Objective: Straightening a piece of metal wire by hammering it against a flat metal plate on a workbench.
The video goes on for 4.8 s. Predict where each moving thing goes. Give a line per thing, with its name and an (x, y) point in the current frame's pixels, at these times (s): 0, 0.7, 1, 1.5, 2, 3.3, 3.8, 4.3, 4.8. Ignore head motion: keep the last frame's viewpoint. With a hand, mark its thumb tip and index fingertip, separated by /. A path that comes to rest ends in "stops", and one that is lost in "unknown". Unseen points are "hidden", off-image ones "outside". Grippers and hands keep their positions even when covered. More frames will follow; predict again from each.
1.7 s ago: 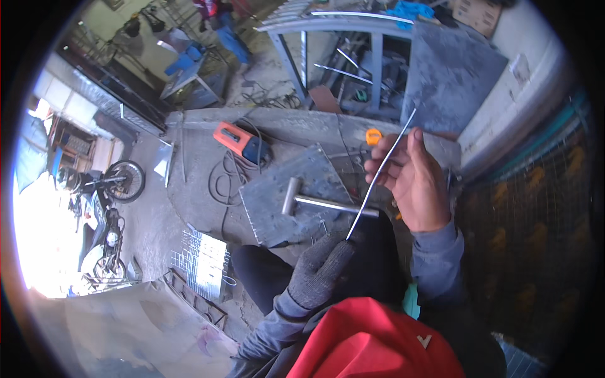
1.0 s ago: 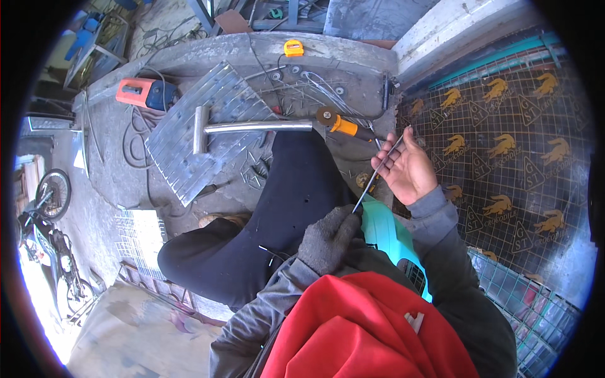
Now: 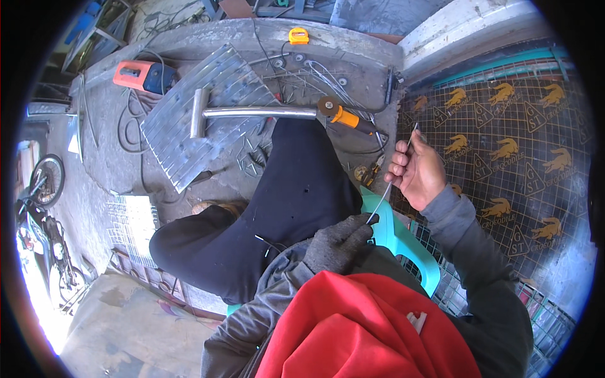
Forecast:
long thin metal wire: (376, 208) (383, 211) (368, 200) (160, 121) (27, 198) (344, 193) (266, 165) (263, 182) (280, 216)
left hand: (367, 233)/(369, 221) (370, 235)/(371, 225) (359, 225)/(361, 214) (156, 175)/(181, 166) (38, 244)/(55, 222) (339, 218)/(344, 211) (252, 197)/(272, 199) (247, 207)/(266, 210) (271, 239)/(282, 236)
right hand: (417, 131)/(404, 149) (415, 133)/(403, 154) (413, 131)/(389, 147) (287, 48)/(270, 54) (88, 93)/(84, 76) (362, 179)/(377, 164) (376, 64)/(330, 66) (324, 66)/(290, 111) (292, 114)/(293, 164)

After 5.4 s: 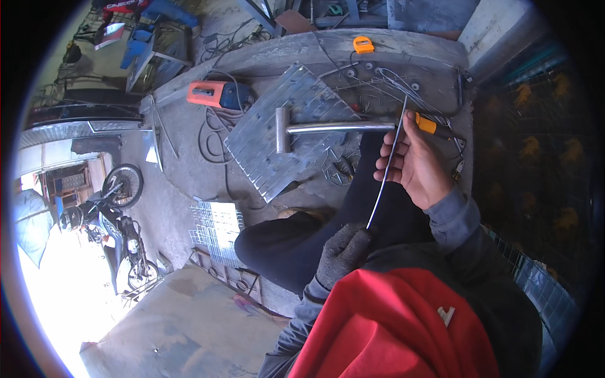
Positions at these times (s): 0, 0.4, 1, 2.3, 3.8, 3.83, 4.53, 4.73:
long thin metal wire: (374, 209) (388, 212) (400, 218) (324, 199) (317, 237) (315, 238) (297, 263) (304, 261)
left hand: (363, 235)/(372, 231) (379, 239)/(382, 234) (389, 240)/(391, 235) (323, 221)/(318, 211) (306, 280)/(306, 273) (306, 280)/(305, 273) (302, 280)/(301, 275) (308, 281)/(306, 276)
right hand: (415, 114)/(385, 140) (420, 134)/(402, 161) (425, 137)/(416, 166) (335, 145)/(324, 152) (370, 47)/(351, 43) (371, 47)/(351, 43) (447, 68)/(419, 85) (391, 29)/(369, 70)

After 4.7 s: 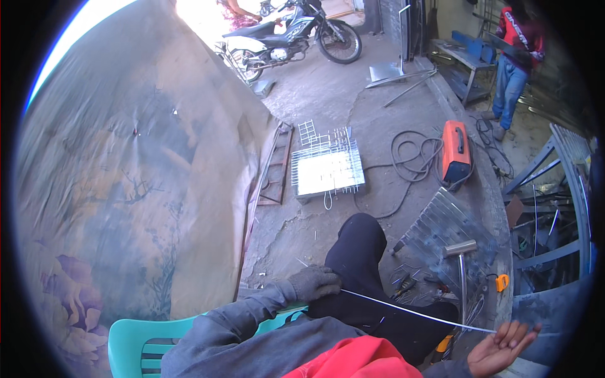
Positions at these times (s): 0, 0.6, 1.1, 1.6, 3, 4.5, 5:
long thin metal wire: (392, 305) (398, 269) (399, 255) (417, 271) (414, 299) stops
left hand: (336, 291)/(337, 285) (345, 279)/(349, 275) (336, 241)/(333, 234) (380, 254)/(377, 245) (395, 292)/(395, 282) (393, 293)/(380, 290) (393, 294)/(380, 292)
right hand: (537, 337)/(526, 335) (516, 246)/(510, 234) (484, 272)/(475, 261) (520, 329)/(490, 324) (523, 350)/(496, 347) (528, 338)/(499, 338) (527, 336)/(499, 336)

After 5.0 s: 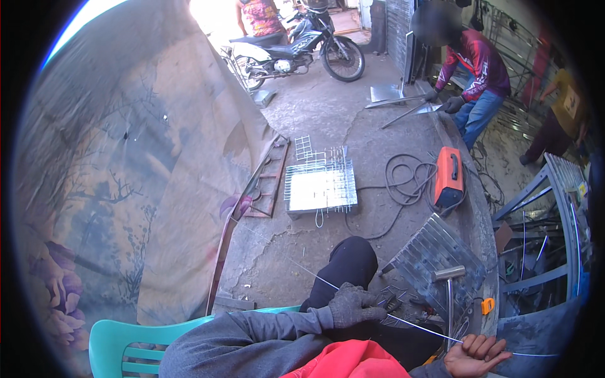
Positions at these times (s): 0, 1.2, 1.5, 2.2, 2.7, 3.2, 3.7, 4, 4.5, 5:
long thin metal wire: (402, 320) (398, 319) (396, 320) (390, 320) (405, 327) (402, 343) (414, 340) (402, 358) (406, 355) (408, 348)
left hand: (382, 316)/(368, 313) (383, 318)/(372, 315) (385, 318)/(371, 315) (365, 321)/(369, 321) (377, 327)/(373, 331) (379, 340)/(369, 344) (398, 335)/(391, 335) (390, 355)/(379, 358) (388, 357)/(381, 356) (392, 346)/(381, 342)
right hand: (514, 355)/(487, 356) (501, 354)/(481, 356) (499, 355)/(479, 357) (508, 321)/(496, 321) (536, 340)/(514, 347) (529, 351)/(505, 358) (528, 367)/(508, 372) unknown

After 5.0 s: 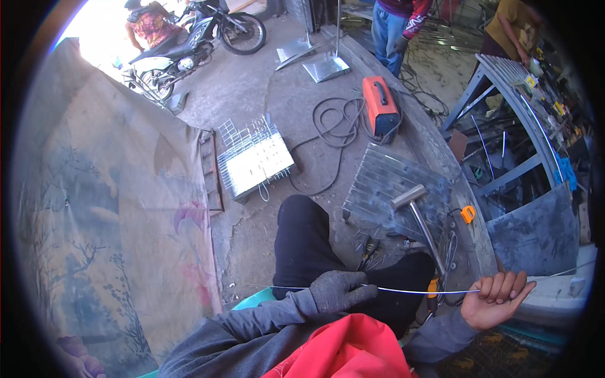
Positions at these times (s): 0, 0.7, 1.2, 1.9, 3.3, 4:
long thin metal wire: (389, 290) (387, 279) (379, 300) (391, 294) (386, 291) (386, 297)
left hand: (374, 293)/(362, 292) (368, 281)/(363, 284) (349, 303)/(362, 307) (375, 292)/(372, 295) (365, 291)/(363, 291) (368, 299)/(368, 296)
right hand: (532, 283)/(511, 295) (534, 288)/(512, 298) (527, 271)/(511, 285) (536, 284)/(515, 292) (530, 302)/(505, 312) (533, 302)/(508, 312)

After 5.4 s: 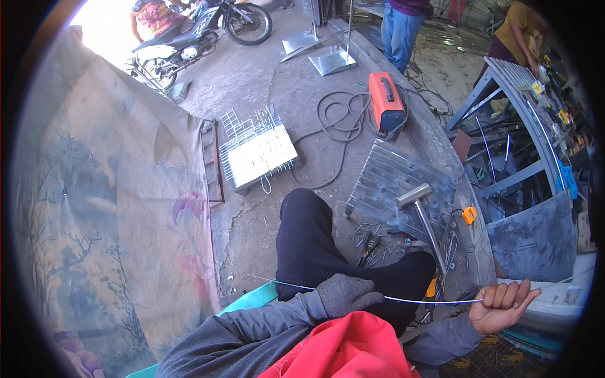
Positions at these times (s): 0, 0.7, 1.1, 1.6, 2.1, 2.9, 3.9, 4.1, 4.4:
long thin metal wire: (393, 299) (392, 300) (393, 302) (393, 301) (393, 300) (356, 294) (379, 221) (394, 219) (395, 222)
left hand: (375, 301)/(373, 297) (374, 303)/(375, 298) (376, 305)/(371, 301) (377, 305)/(372, 301) (374, 304)/(375, 301) (350, 291)/(353, 287) (378, 224)/(376, 220) (386, 220)/(381, 216) (389, 225)/(384, 221)

